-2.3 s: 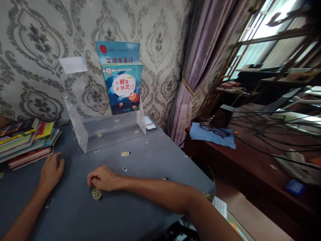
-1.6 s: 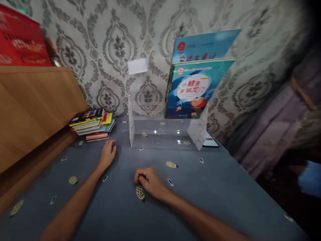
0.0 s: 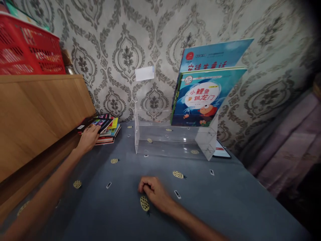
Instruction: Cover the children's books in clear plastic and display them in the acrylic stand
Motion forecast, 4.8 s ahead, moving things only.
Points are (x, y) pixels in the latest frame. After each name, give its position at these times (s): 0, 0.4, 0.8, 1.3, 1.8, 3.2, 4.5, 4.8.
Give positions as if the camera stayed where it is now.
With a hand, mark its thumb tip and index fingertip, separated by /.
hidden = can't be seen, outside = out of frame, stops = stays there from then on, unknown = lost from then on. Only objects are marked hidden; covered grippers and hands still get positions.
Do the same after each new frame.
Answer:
black book with colorful cover pictures: (96, 126) (98, 142) (99, 166) (106, 167) (116, 182) (165, 192) stops
left hand: (98, 133)/(101, 127) (93, 160)/(101, 149) (99, 172)/(103, 162) (100, 158)/(98, 151) (112, 167)/(113, 157) (159, 173)/(161, 162) (156, 170)/(159, 164) (154, 169)/(156, 166)
right hand: (145, 189)/(140, 194) (144, 189)/(140, 194) (145, 189)/(140, 195) (145, 189)/(139, 195) (144, 187)/(138, 193) (165, 177)/(160, 164) stops

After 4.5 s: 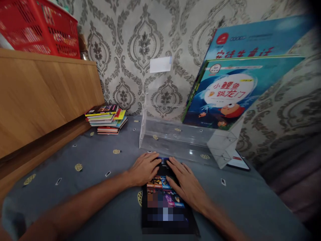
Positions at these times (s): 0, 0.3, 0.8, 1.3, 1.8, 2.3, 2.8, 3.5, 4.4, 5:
black book with colorful cover pictures: (165, 191) (163, 191) (164, 189) (163, 187) (161, 185) (160, 184) (161, 186) (160, 187) (163, 194) (162, 189)
left hand: (158, 167)/(162, 161) (156, 166)/(159, 163) (157, 165)/(159, 163) (155, 164)/(158, 163) (153, 164)/(155, 163) (151, 164)/(154, 164) (149, 164)/(151, 163) (149, 167)/(152, 165) (155, 168)/(156, 166) (154, 168)/(156, 165)
right hand: (167, 176)/(164, 162) (167, 177)/(164, 162) (168, 177)/(166, 162) (166, 175)/(165, 161) (168, 180)/(167, 166) (175, 195)/(170, 178) (174, 196)/(171, 179) (177, 195)/(173, 182) (157, 172)/(155, 163) (176, 176)/(173, 166)

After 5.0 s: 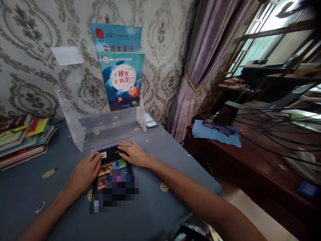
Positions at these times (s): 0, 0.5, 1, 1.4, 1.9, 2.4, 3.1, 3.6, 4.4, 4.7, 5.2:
black book with colorful cover pictures: (113, 171) (108, 172) (107, 169) (110, 163) (110, 163) (110, 164) (109, 164) (109, 165) stops
left hand: (99, 160)/(103, 156) (113, 152)/(115, 149) (124, 158)/(125, 151) (132, 168)/(133, 162) (134, 168)/(133, 160) (133, 167)/(133, 161) (135, 168)/(131, 161) (134, 167)/(130, 164) (132, 167)/(129, 166) (133, 168)/(130, 165) (133, 169)/(132, 166)
right hand: (119, 154)/(116, 149) (129, 157)/(126, 156) (131, 156)/(129, 159) (133, 151)/(130, 156) (133, 153)/(130, 158) (133, 151)/(129, 157) (134, 151)/(131, 158) (134, 151)/(131, 158) (134, 151)/(130, 155) (134, 153)/(132, 161) (134, 157)/(138, 165)

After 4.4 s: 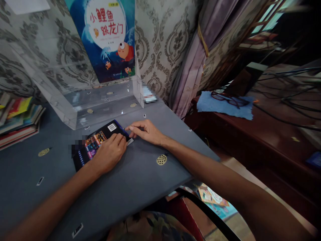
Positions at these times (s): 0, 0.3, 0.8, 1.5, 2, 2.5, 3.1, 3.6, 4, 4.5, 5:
black book with colorful cover pictures: (102, 144) (102, 143) (101, 144) (99, 145) (98, 145) (104, 146) (107, 149) (108, 148) (107, 151) stops
left hand: (127, 144)/(125, 143) (129, 144)/(126, 142) (128, 146)/(128, 142) (118, 158)/(125, 149) (110, 168)/(119, 153) (123, 161)/(126, 149) (119, 174)/(126, 154) (117, 177)/(122, 158) (120, 174)/(121, 164) (119, 172)/(121, 165) (118, 173)/(122, 165)
right hand: (128, 128)/(124, 133) (128, 130)/(127, 138) (129, 134)/(133, 142) (128, 144)/(131, 148) (128, 150)/(126, 146) (133, 139)/(130, 135) (127, 159)/(122, 151) (129, 152)/(124, 147) (127, 172)/(119, 171) (126, 172)/(119, 172) (127, 173)/(118, 174)

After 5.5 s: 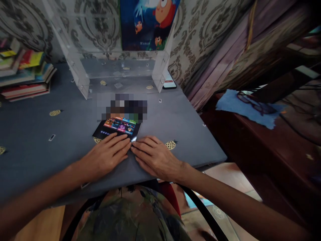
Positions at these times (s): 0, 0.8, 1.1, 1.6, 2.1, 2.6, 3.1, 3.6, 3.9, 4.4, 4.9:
left hand: (126, 154)/(134, 145) (96, 150)/(104, 139) (102, 155)/(109, 147) (107, 109)/(112, 103) (102, 124)/(110, 115) (111, 160)/(126, 151) (136, 162)/(143, 152) (136, 160)/(146, 152) (136, 159)/(148, 150) (138, 158)/(146, 150) (137, 158)/(145, 150)
right hand: (135, 157)/(128, 151) (137, 156)/(130, 153) (146, 154)/(139, 151) (146, 154)/(138, 151) (146, 154)/(139, 151) (145, 155)/(137, 152) (147, 154)/(139, 150) (149, 141)/(138, 137) (147, 119)/(139, 115) (137, 109)/(133, 107) (109, 107)/(109, 104)

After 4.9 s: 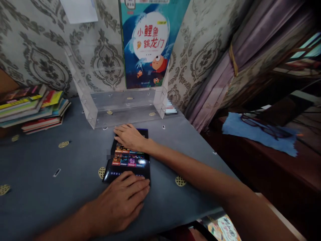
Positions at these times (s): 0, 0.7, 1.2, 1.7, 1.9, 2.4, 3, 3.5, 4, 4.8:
left hand: (144, 201)/(152, 189) (143, 202)/(153, 190) (142, 203)/(153, 191) (146, 205)/(154, 185) (150, 181)/(153, 167) (148, 138)/(150, 133) (145, 139)/(149, 132) (119, 146)/(120, 135) (112, 147)/(116, 137) (119, 148)/(119, 128)
right hand: (114, 137)/(114, 133) (150, 138)/(145, 133) (150, 138)/(145, 134) (150, 139)/(145, 133) (151, 139)/(145, 134) (155, 139)/(146, 133) (152, 143)/(145, 137) (153, 176)/(145, 163) (149, 184)/(144, 165) (140, 190)/(136, 168)

